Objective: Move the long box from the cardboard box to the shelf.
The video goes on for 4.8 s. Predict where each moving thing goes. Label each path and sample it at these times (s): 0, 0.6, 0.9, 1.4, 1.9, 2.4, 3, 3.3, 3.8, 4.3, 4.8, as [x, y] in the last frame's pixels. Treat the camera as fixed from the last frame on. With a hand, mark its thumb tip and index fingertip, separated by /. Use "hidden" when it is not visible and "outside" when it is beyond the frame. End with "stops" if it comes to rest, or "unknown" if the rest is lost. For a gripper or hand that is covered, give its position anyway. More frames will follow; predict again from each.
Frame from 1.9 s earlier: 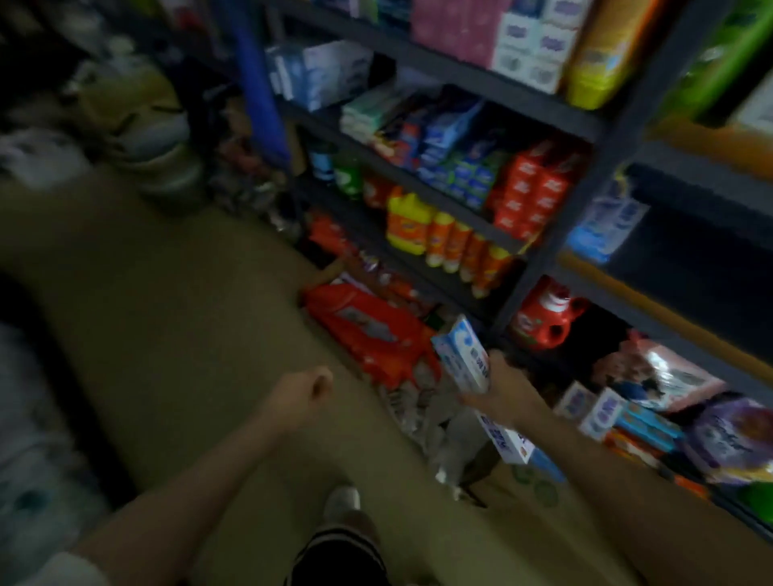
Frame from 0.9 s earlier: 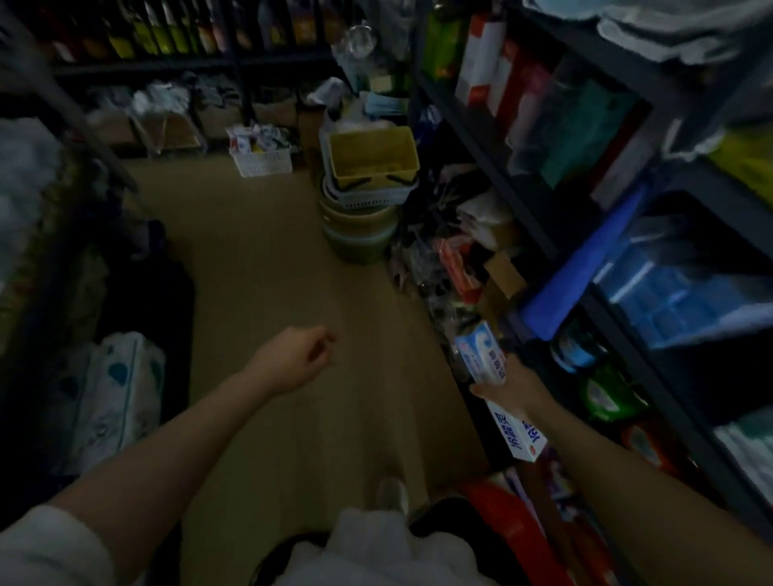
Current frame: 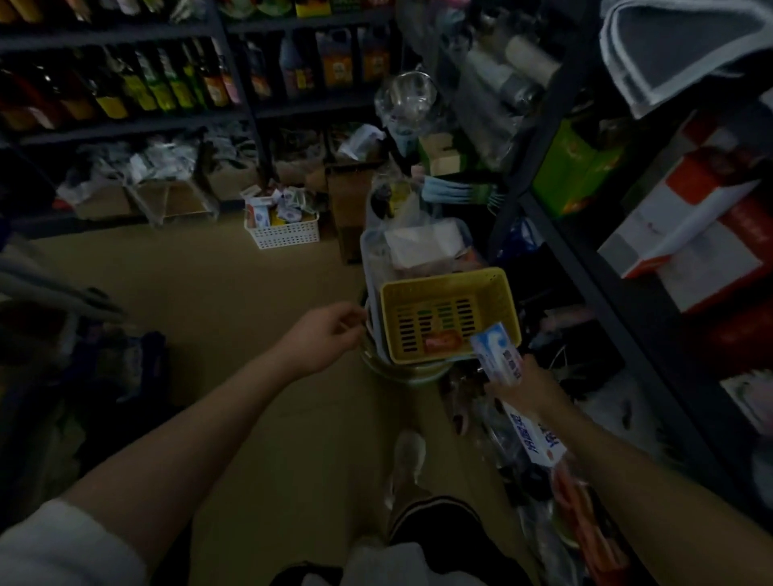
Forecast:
white and blue toothpaste box: [518, 395] [446, 303] [429, 312] [422, 256] hidden hidden hidden hidden hidden hidden hidden
left hand: [362, 326]/[366, 318] [377, 241]/[377, 242] [379, 240]/[376, 252] [432, 237]/[444, 240] [534, 585]/outside outside unknown
right hand: [480, 384]/[513, 366] [442, 302]/[445, 312] [426, 319]/[428, 329] [467, 293]/[473, 297] outside outside unknown

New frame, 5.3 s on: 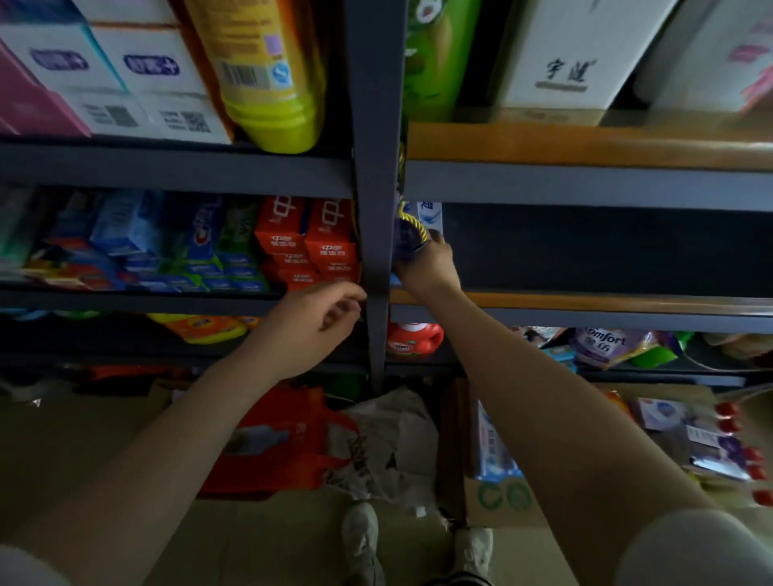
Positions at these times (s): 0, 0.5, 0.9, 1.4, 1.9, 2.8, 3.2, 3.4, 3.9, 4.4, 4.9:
white and blue toothpaste box: [429, 227] [438, 244] [492, 344] [588, 398] [543, 454] outside outside outside outside outside outside
left hand: [355, 309]/[367, 293] [393, 332]/[399, 318] [499, 308]/[486, 311] [612, 402]/[577, 360] [505, 427]/[508, 448] outside outside outside outside outside outside
right hand: [391, 254]/[401, 230] [437, 272]/[467, 257] [541, 409]/[528, 376] [594, 426]/[587, 391] [539, 432]/[512, 449] outside outside outside outside outside outside

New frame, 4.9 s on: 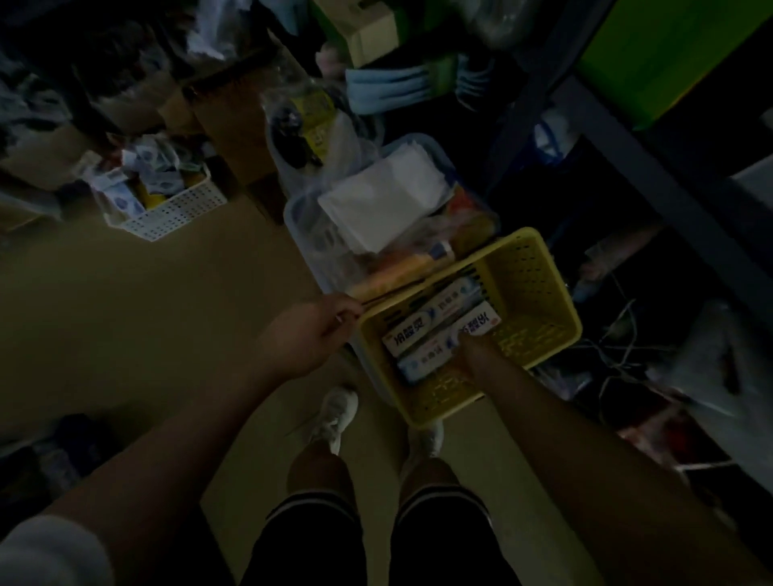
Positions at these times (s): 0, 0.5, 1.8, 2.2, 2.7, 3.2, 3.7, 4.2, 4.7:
white and blue toothpaste box: [449, 342] [473, 387] hidden hidden hidden hidden hidden hidden hidden
left hand: [361, 318]/[362, 312] [488, 362]/[497, 360] unknown
right hand: [451, 335]/[445, 337] [572, 517]/[555, 510] unknown

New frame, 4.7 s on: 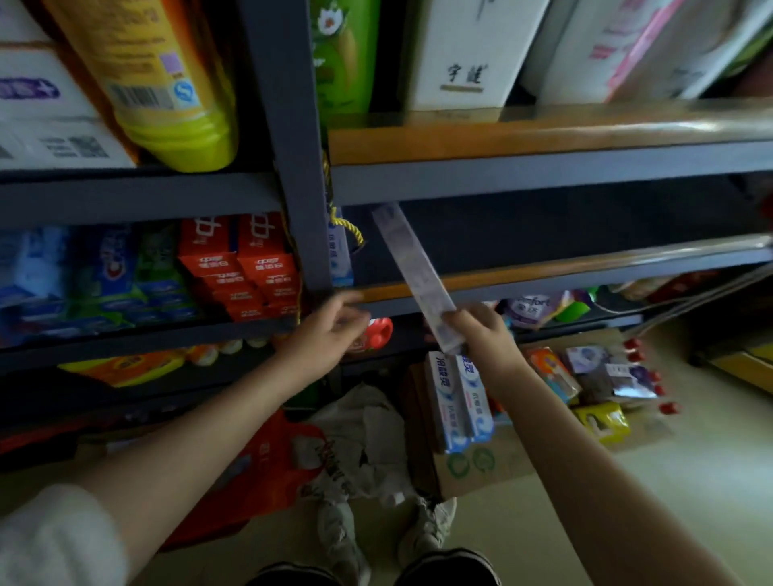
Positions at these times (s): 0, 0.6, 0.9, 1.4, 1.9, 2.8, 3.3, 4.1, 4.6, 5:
white and blue toothpaste box: [418, 277] [459, 381] [507, 391] [494, 411] [486, 443] [453, 401] [479, 410] stops
white and blue toothpaste box: [339, 249] [339, 249] [339, 249] [339, 249] [339, 249] [339, 249] [339, 249] [425, 232] [509, 362] [537, 409]
left hand: [369, 312]/[368, 295] [445, 340]/[440, 333] [485, 410]/[502, 370] [450, 364]/[474, 362] [475, 394]/[468, 406] [448, 403]/[439, 411] [417, 318]/[414, 302] [410, 259]/[378, 225] [485, 406]/[466, 352] [505, 444]/[501, 395]
right hand: [437, 313]/[442, 320] [470, 425]/[472, 407] [507, 422]/[523, 390] [531, 433]/[519, 424] [499, 476]/[495, 437] [506, 396]/[501, 395] [483, 351]/[476, 348] [488, 330]/[480, 328] [514, 340]/[499, 349] [535, 430]/[543, 387]

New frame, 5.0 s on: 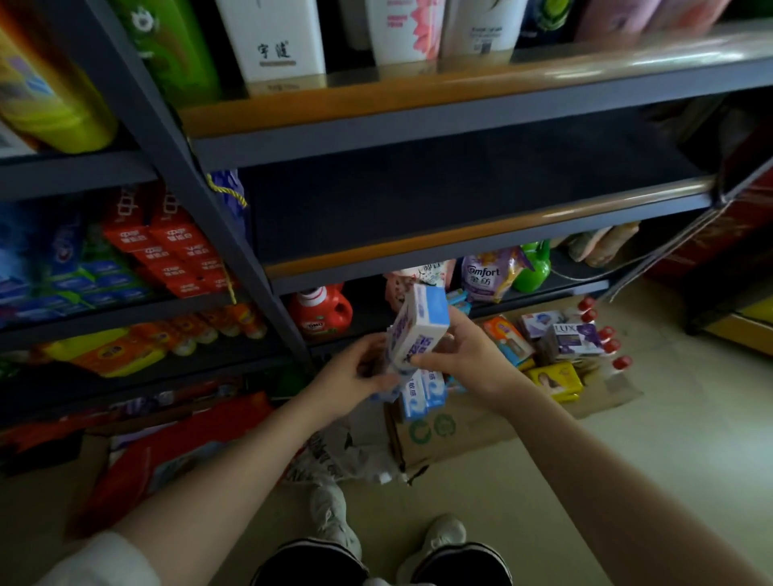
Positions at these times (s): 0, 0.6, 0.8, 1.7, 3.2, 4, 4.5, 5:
white and blue toothpaste box: [413, 338] [436, 381] [447, 400] [355, 357] [372, 343] [304, 222] [296, 214] [290, 204]
white and blue toothpaste box: [435, 382] [435, 382] [435, 382] [427, 354] [436, 353] [345, 218] [323, 210] [321, 204]
left hand: [400, 377]/[397, 336] [432, 371]/[443, 380] [455, 396]/[440, 394] [353, 378]/[352, 362] [368, 372]/[368, 348] [294, 219]/[304, 224] [289, 213]/[283, 204] [312, 223]/[289, 206]
right hand: [411, 356]/[414, 318] [458, 343]/[452, 353] [458, 350]/[445, 371] [434, 380]/[438, 379] [446, 393]/[443, 395] [349, 223]/[363, 224] [320, 231]/[337, 227] [326, 227]/[343, 224]

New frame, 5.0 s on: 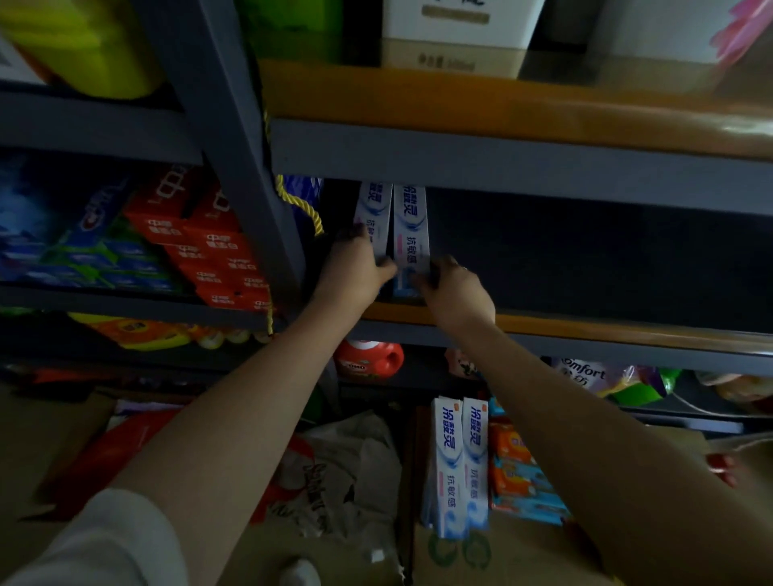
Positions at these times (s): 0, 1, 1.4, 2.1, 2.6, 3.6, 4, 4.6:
white and blue toothpaste box: [451, 468] [451, 468] [451, 468] [444, 458] [459, 435] [455, 241] [439, 243] [466, 228]
white and blue toothpaste box: [373, 226] [345, 237] stops
white and blue toothpaste box: [411, 236] [381, 236] stops
white and blue toothpaste box: [476, 462] [476, 462] [476, 462] [483, 469] [516, 472] [509, 259] [477, 245] [530, 248]
left hand: [394, 259]/[371, 228] [381, 408]/[407, 379] [422, 515]/[412, 485] [440, 510]/[424, 497] [436, 500]/[427, 458] [469, 273]/[441, 240] [439, 284]/[436, 231] [515, 284]/[508, 266]
right hand: [411, 270]/[431, 269] [477, 405]/[477, 394] [493, 526]/[496, 530] [469, 511]/[471, 513] [501, 533]/[496, 521] [503, 277]/[514, 272] [475, 262]/[490, 252] [552, 277]/[549, 258]

